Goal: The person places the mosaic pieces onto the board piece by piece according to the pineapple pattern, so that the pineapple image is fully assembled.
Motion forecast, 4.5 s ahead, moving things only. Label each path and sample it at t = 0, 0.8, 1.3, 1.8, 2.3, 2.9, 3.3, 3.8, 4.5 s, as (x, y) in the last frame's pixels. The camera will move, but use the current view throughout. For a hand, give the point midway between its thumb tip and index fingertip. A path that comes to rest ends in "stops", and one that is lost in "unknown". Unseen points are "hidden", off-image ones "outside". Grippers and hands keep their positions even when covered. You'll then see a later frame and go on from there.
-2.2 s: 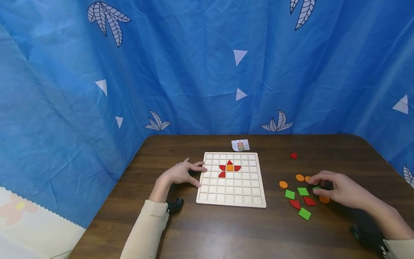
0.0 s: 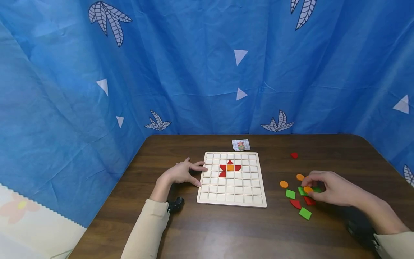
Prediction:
orange round mosaic piece: (309, 190) (265, 176) (244, 172) (230, 171) (230, 173) stops
right hand: (307, 194) (264, 179) (242, 175) (229, 175) (229, 175) (234, 177) (245, 180) (273, 189) (305, 201)

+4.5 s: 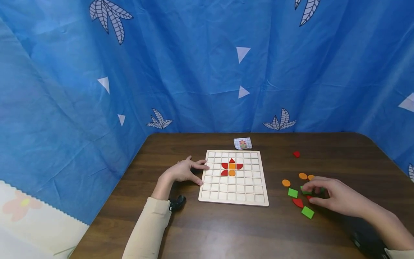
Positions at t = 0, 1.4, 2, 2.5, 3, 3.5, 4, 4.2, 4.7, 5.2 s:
red quarter-circle mosaic piece: hidden (313, 204) (308, 197) (290, 185) (267, 172) (248, 167) (240, 170) (240, 171) stops
right hand: (307, 200) (311, 210) (307, 201) (288, 190) (267, 176) (245, 171) (239, 174) (239, 174) (240, 175) (246, 176)

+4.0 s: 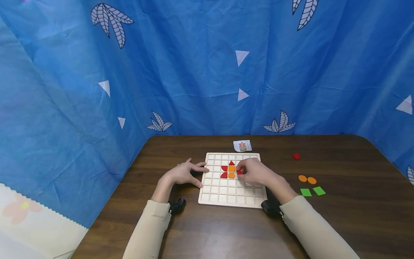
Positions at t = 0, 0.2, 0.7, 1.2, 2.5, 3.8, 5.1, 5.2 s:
right hand: (238, 176) (239, 177) (239, 177) (246, 178) (293, 191) (315, 184) (311, 181) (310, 181)

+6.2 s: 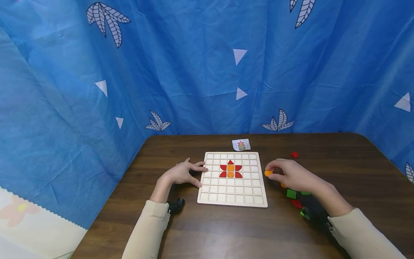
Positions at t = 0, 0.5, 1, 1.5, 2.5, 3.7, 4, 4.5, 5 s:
orange round mosaic piece: (268, 173) (244, 172) (227, 176) (222, 181) stops
right hand: (269, 176) (244, 176) (226, 180) (222, 184) (243, 189) (299, 189) (310, 188) (321, 191) (322, 193)

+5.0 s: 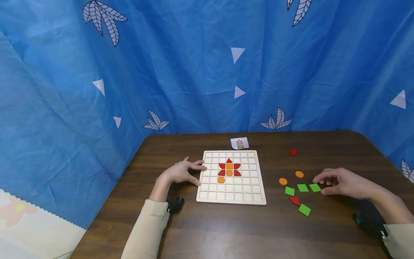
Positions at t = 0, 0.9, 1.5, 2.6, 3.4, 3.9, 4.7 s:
green square mosaic piece: (315, 188) (308, 180) (286, 172) (239, 177) (229, 179) stops
right hand: (320, 190) (311, 183) (290, 176) (241, 181) (231, 183) (232, 183) (256, 179)

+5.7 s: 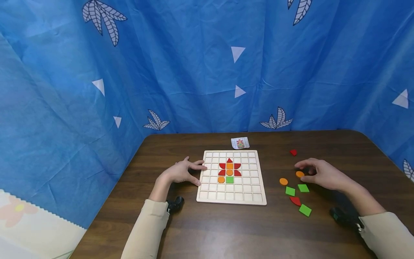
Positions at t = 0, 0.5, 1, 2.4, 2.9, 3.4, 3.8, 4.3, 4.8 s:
orange round mosaic piece: (300, 174) (300, 175) (300, 175) (254, 175) (240, 179) stops
right hand: (299, 175) (301, 178) (301, 177) (254, 179) (240, 182) (237, 183) (238, 183) (247, 184) (262, 185)

